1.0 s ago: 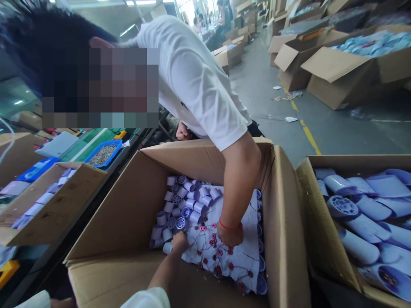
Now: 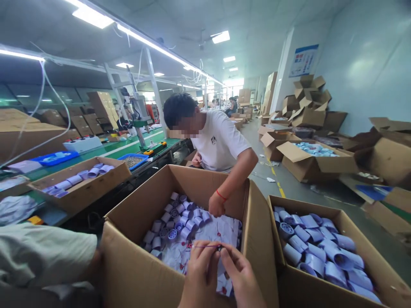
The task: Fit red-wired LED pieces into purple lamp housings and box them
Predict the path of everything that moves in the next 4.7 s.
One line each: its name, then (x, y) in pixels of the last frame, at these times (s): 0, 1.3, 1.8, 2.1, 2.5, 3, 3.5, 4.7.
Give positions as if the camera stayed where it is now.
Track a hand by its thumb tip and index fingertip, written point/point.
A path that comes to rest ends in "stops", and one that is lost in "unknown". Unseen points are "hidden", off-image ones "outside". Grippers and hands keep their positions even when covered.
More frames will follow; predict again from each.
red-wired LED piece: (219, 247) (226, 267) outside outside outside outside outside hidden
left hand: (215, 251)/(222, 246) outside/(209, 270) outside/(193, 276) unknown
right hand: (221, 249)/(213, 246) (223, 275)/(223, 263) outside outside/(237, 305) outside outside outside outside

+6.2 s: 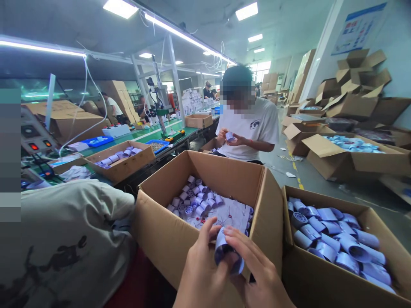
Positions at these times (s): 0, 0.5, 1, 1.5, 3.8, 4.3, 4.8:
purple lamp housing: (229, 251) (240, 245) (238, 241) (239, 243) hidden hidden hidden
left hand: (226, 254)/(218, 220) (234, 246)/(240, 225) (235, 244)/(237, 227) (235, 246)/(236, 234) unknown
right hand: (229, 259)/(223, 240) (241, 251)/(233, 234) (243, 246)/(233, 232) (241, 251)/(234, 237) unknown

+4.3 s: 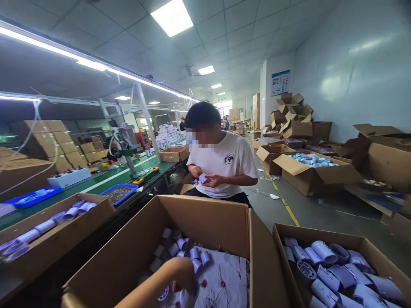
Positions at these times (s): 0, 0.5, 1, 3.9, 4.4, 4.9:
left hand: (199, 289)/(191, 291) outside outside outside unknown

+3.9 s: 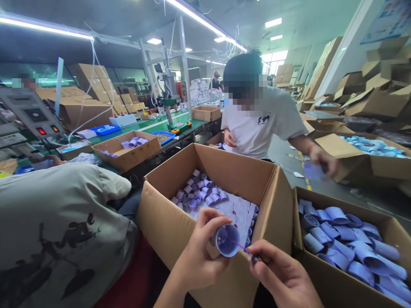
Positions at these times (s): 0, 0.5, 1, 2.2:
purple lamp housing: (227, 240) (232, 257) (235, 272) (246, 246)
red-wired LED piece: (255, 258) (245, 265) (235, 268) hidden
left hand: (223, 254)/(234, 224) (218, 274)/(237, 239) (230, 302)/(239, 255) (238, 253)/(245, 230)
right hand: (254, 261)/(247, 253) (243, 271)/(240, 259) (239, 306)/(235, 255) (246, 257)/(250, 241)

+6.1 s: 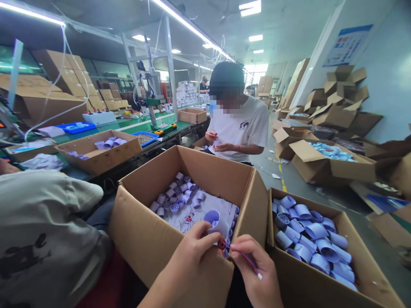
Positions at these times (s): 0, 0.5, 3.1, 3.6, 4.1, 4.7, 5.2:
purple lamp housing: (212, 221) (208, 228) (198, 252) (197, 249) (199, 249) (202, 250) (203, 248)
red-wired LED piece: (222, 245) (215, 248) hidden (226, 279) (232, 275) (238, 277) (229, 270)
left hand: (217, 245)/(225, 245) (213, 251)/(219, 250) (205, 254)/(196, 236) (205, 248)/(197, 232) (203, 250)/(198, 233) (207, 252)/(201, 234) (210, 254)/(201, 232)

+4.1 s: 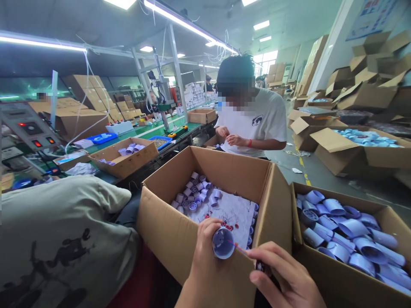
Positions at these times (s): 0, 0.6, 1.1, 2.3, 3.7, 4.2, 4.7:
purple lamp housing: (223, 243) (226, 243) (226, 242) (224, 238) (236, 249) (245, 264) (252, 262)
red-wired LED piece: (260, 267) (267, 269) (256, 262) (252, 260) (234, 247) (242, 260) hidden
left hand: (226, 244)/(221, 227) (231, 246)/(223, 228) (234, 248)/(224, 227) (230, 241)/(222, 223) (242, 257)/(232, 235) (245, 276)/(233, 242) (240, 272)/(239, 225)
right hand: (247, 272)/(243, 258) (252, 277)/(250, 259) (246, 269)/(242, 256) (243, 266)/(239, 253) (242, 255)/(233, 247) (244, 273)/(242, 241) (258, 277)/(250, 252)

